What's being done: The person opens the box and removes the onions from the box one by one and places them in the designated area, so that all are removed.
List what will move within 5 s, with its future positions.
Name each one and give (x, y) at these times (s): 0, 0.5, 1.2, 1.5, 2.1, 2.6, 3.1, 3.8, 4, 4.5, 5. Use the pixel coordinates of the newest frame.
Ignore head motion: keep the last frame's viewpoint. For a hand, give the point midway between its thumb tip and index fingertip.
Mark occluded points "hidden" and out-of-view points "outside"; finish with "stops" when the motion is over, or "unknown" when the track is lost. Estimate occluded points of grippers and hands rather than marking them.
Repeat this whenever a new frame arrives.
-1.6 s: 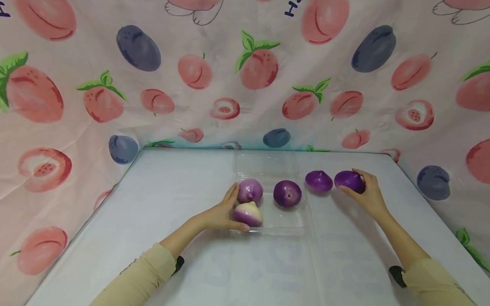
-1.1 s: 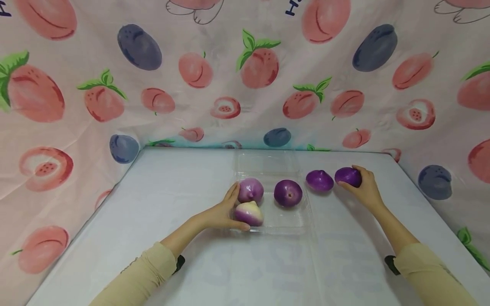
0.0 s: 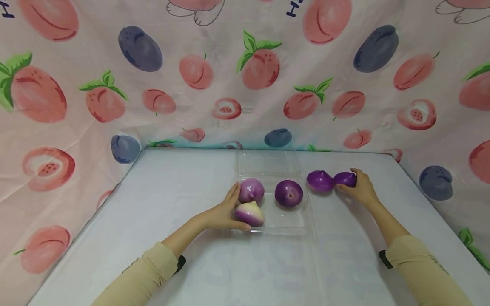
right hand: (345, 177) (347, 174) (343, 174) (335, 176) (318, 179) (303, 182) (292, 187) (287, 189) (283, 190) stops

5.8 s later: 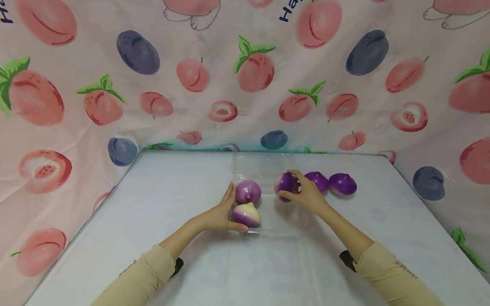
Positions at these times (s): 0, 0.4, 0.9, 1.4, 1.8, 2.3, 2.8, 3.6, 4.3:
cream and purple onion: (287, 187) (289, 185) (298, 186) (306, 189) (311, 192) (321, 188) (334, 190) (359, 196) (372, 189)
right hand: (285, 183) (291, 178) (299, 186) (303, 188) (309, 192) (322, 186) (331, 188) (358, 194) (373, 186)

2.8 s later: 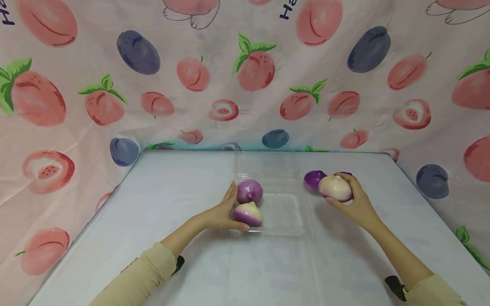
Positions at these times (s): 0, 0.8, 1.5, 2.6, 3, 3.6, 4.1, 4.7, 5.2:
cream and purple onion: (335, 189) (360, 194) (374, 187) (371, 182) stops
right hand: (333, 187) (360, 193) (375, 185) (372, 180) (370, 180) (369, 178) (359, 171) (343, 168) (316, 172)

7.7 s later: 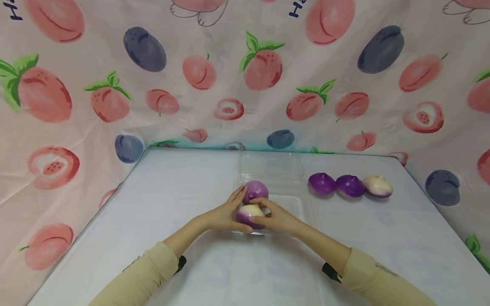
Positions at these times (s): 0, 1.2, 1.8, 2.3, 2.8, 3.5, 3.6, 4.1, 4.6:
cream and purple onion: (251, 216) (264, 208) (282, 201) (297, 195) (310, 195) (327, 195) (330, 195) (336, 200) (334, 205)
right hand: (251, 210) (265, 203) (285, 197) (300, 192) (313, 193) (331, 195) (333, 195) (337, 200) (336, 206)

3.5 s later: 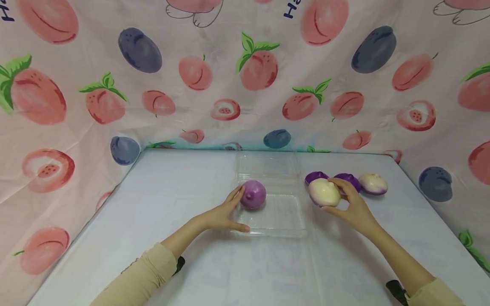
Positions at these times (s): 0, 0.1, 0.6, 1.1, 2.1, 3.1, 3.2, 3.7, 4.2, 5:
cream and purple onion: (324, 193) (326, 194) (332, 198) (331, 204) (326, 209) stops
right hand: (327, 193) (329, 193) (334, 198) (332, 204) (326, 208) (311, 190) (308, 187) (287, 187) (268, 195) (255, 198)

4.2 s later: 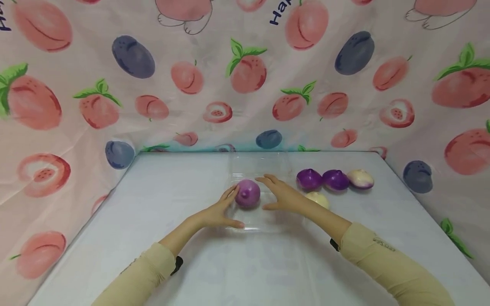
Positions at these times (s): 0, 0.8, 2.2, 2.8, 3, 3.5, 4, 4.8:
light purple onion: (247, 194) (247, 196) (257, 196) (267, 196) (273, 195) (286, 193) (298, 190) (317, 190)
right hand: (260, 192) (248, 196) (255, 195) (266, 194) (271, 194) (286, 191) (300, 189) (318, 189)

